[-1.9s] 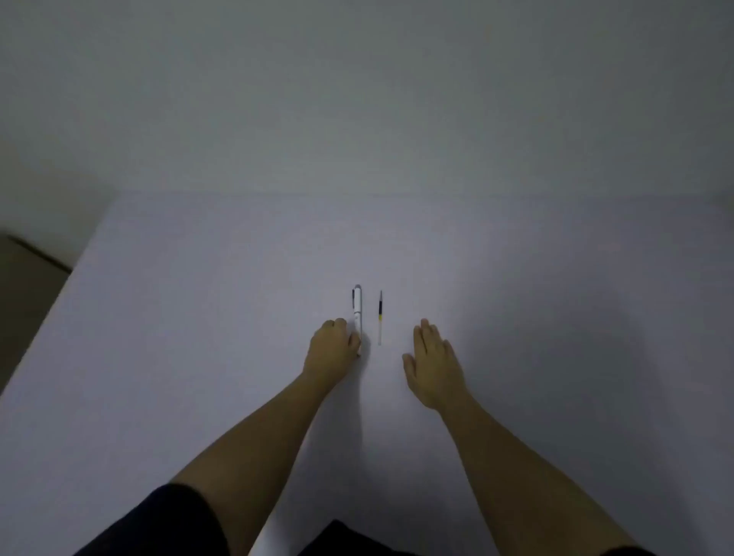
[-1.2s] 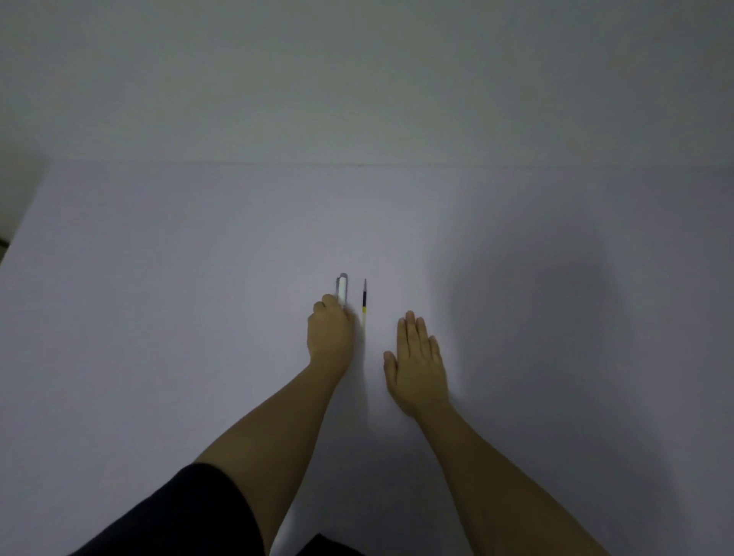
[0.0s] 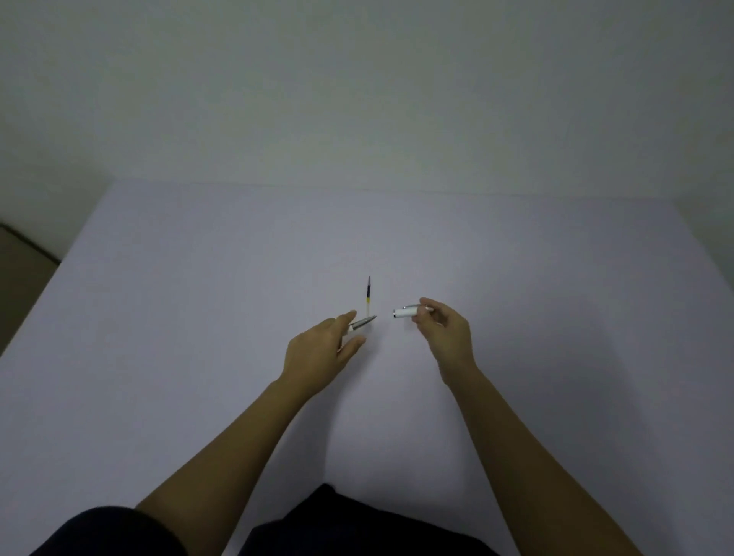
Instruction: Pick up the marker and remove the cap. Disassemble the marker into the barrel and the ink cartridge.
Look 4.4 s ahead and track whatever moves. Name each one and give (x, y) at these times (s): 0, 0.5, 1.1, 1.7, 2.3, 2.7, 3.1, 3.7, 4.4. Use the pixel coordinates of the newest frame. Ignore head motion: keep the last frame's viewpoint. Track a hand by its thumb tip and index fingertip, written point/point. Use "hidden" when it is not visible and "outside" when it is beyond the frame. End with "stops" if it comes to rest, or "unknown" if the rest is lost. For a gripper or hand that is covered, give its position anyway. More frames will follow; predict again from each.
white pen barrel: (342, 332) (338, 321) (342, 306) (362, 316) (365, 312) (366, 306) (367, 310) (365, 308) (364, 303)
white pen cap with clip: (409, 312) (391, 343) stops
silver pen tip section: (364, 322) (356, 308) (361, 290) (388, 309) (389, 308) (391, 304) (391, 309) (393, 305) (394, 300)
left hand: (361, 331)/(353, 308) (350, 315)/(344, 306) (345, 307)/(338, 320) (365, 315)/(362, 334) (368, 311)/(362, 320) (368, 306)/(361, 315) (370, 311)/(365, 317) (369, 309)/(365, 317) (368, 304)/(366, 314)
right hand: (415, 314)/(418, 307) (397, 333)/(400, 328) (401, 281)/(394, 284) (392, 310)/(384, 303) (389, 304)/(387, 310) (392, 304)/(391, 307) (390, 307)/(391, 309) (391, 305)/(386, 307) (392, 298)/(390, 294)

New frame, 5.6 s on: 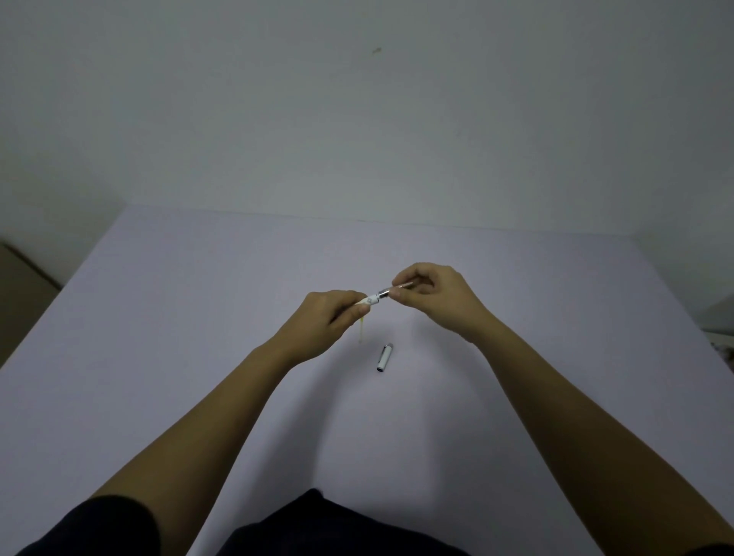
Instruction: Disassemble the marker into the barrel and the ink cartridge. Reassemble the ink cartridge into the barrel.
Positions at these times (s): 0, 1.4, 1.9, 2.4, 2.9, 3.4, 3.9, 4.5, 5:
white pen barrel: (362, 303) (349, 301) (351, 310) (337, 279) (336, 279) (315, 278) (337, 289) (352, 277) (347, 267)
silver pen tip section: (393, 290) (390, 359) stops
white ink cartridge with black tip: hidden (365, 281) (373, 272) (378, 312) (373, 319) stops
clear ink cartridge with black and yellow bands: (361, 323) (361, 323) (361, 323) (361, 323) (361, 323) (353, 317) (383, 254) (382, 253) (363, 255)
left hand: (364, 302)/(358, 319) (351, 300)/(357, 308) (352, 305)/(359, 314) (339, 274)/(343, 284) (338, 274)/(341, 285) (318, 274)/(321, 286) (343, 283)/(345, 294) (356, 277)/(361, 276) (351, 262)/(353, 267)
right hand: (389, 288)/(393, 282) (394, 341)/(399, 343) (379, 262)/(378, 262) (374, 302)/(381, 305) (364, 300)/(373, 301) (354, 302)/(357, 303) (390, 244)/(392, 244) (387, 242)/(389, 241) (368, 243)/(362, 258)

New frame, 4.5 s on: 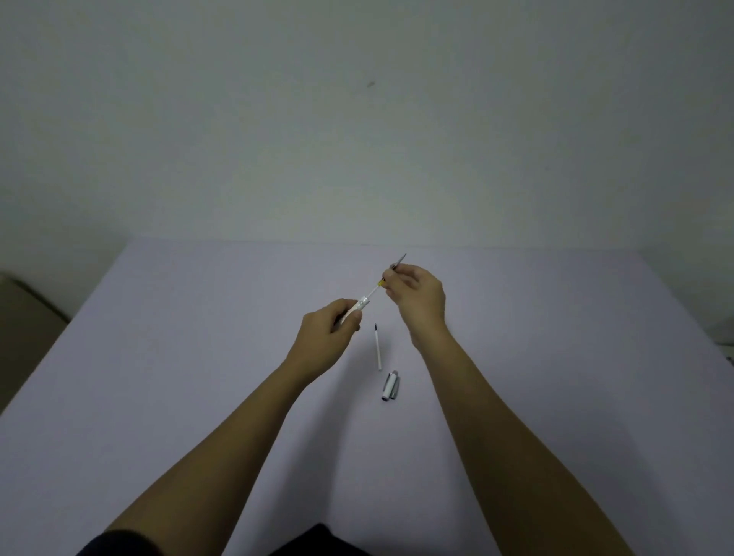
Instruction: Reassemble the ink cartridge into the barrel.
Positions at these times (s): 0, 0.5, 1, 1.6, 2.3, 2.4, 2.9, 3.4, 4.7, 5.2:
silver pen tip section: (396, 387) (396, 387) (396, 387) (403, 387) (404, 294) (404, 293) (411, 293) (394, 301) (387, 316) (388, 311)
clear ink cartridge with black and yellow bands: (382, 283) (363, 288) (362, 279) (360, 292) (373, 309) (373, 309) (374, 312) (374, 310) hidden hidden
left hand: (357, 309)/(362, 307) (351, 295)/(354, 299) (346, 294)/(350, 298) (346, 306)/(349, 310) (355, 320)/(361, 320) (355, 319)/(361, 320) (356, 322)/(362, 323) (355, 319)/(361, 321) (350, 328)/(362, 324) (352, 319)/(364, 315)
right hand: (387, 272)/(389, 271) (368, 276)/(363, 290) (405, 372)/(410, 375) (402, 386)/(407, 383) (407, 294)/(408, 289) (406, 293)/(408, 288) (412, 294)/(413, 287) (392, 299)/(393, 294) (388, 310)/(385, 316) (389, 308)/(387, 308)

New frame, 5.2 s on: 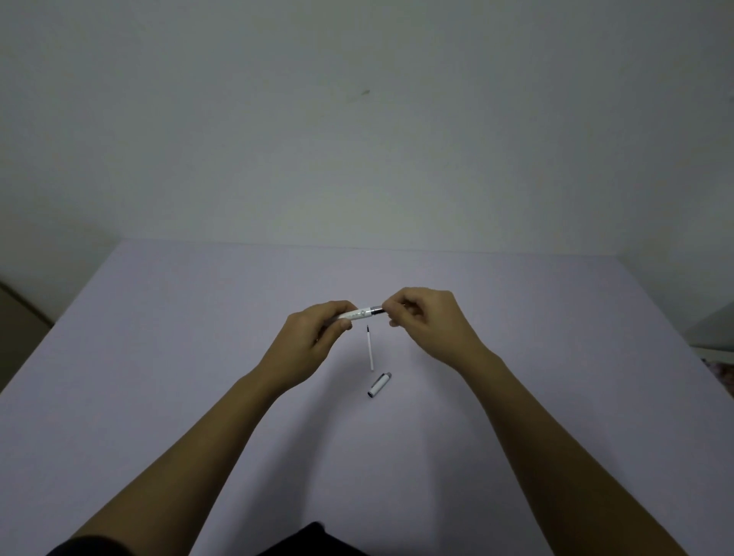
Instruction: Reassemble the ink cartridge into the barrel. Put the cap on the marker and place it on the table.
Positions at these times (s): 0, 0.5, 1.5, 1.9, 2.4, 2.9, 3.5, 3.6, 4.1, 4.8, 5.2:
white pen barrel: (352, 315) (353, 313) (354, 315) (355, 313) (350, 311) (342, 315) (338, 318) (334, 318) (331, 318) (335, 317) (350, 338)
white pen cap with clip: (378, 385) (378, 385) (378, 385) (378, 385) (378, 385) (378, 385) (383, 363) (389, 338) (390, 292) (368, 298) (372, 305)
silver pen tip section: (383, 310) (384, 306) (390, 306) (387, 305) (382, 300) (372, 302) (368, 306) (364, 308) (360, 304) hidden hidden
left hand: (347, 318)/(359, 314) (348, 315)/(360, 312) (350, 321)/(352, 316) (350, 319)/(350, 313) (346, 318)/(346, 312) (339, 318)/(339, 314) (336, 321)/(336, 316) (332, 322)/(333, 317) (327, 322)/(329, 318) (331, 321)/(333, 318) (354, 340)/(354, 337)
right hand: (383, 306)/(382, 307) (383, 303)/(385, 302) (386, 311)/(388, 305) (385, 301)/(388, 302) (385, 295)/(380, 291) (389, 362)/(400, 366) (386, 352)/(388, 357) (392, 329)/(395, 333) (400, 285)/(399, 285) (372, 292)/(369, 291) (372, 296)/(366, 301)

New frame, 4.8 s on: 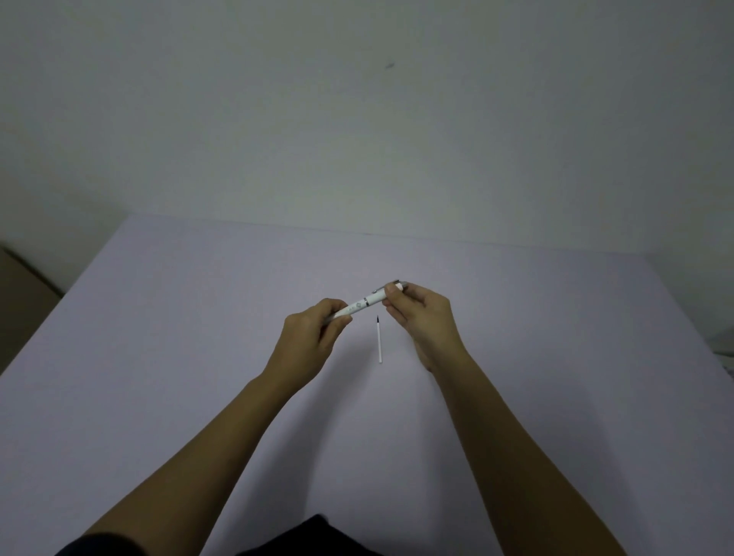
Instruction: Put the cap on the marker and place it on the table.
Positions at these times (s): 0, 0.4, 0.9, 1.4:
white pen barrel: (347, 311) (362, 333) (358, 334) (358, 341)
white pen cap with clip: (383, 293) (387, 298) (361, 305) (361, 309)
left hand: (343, 315)/(345, 311) (366, 336)/(366, 331) (357, 341)/(351, 355) (359, 344)/(353, 350)
right hand: (388, 287)/(384, 285) (387, 289)/(380, 294) (397, 313)/(393, 318) (392, 356)/(404, 334)

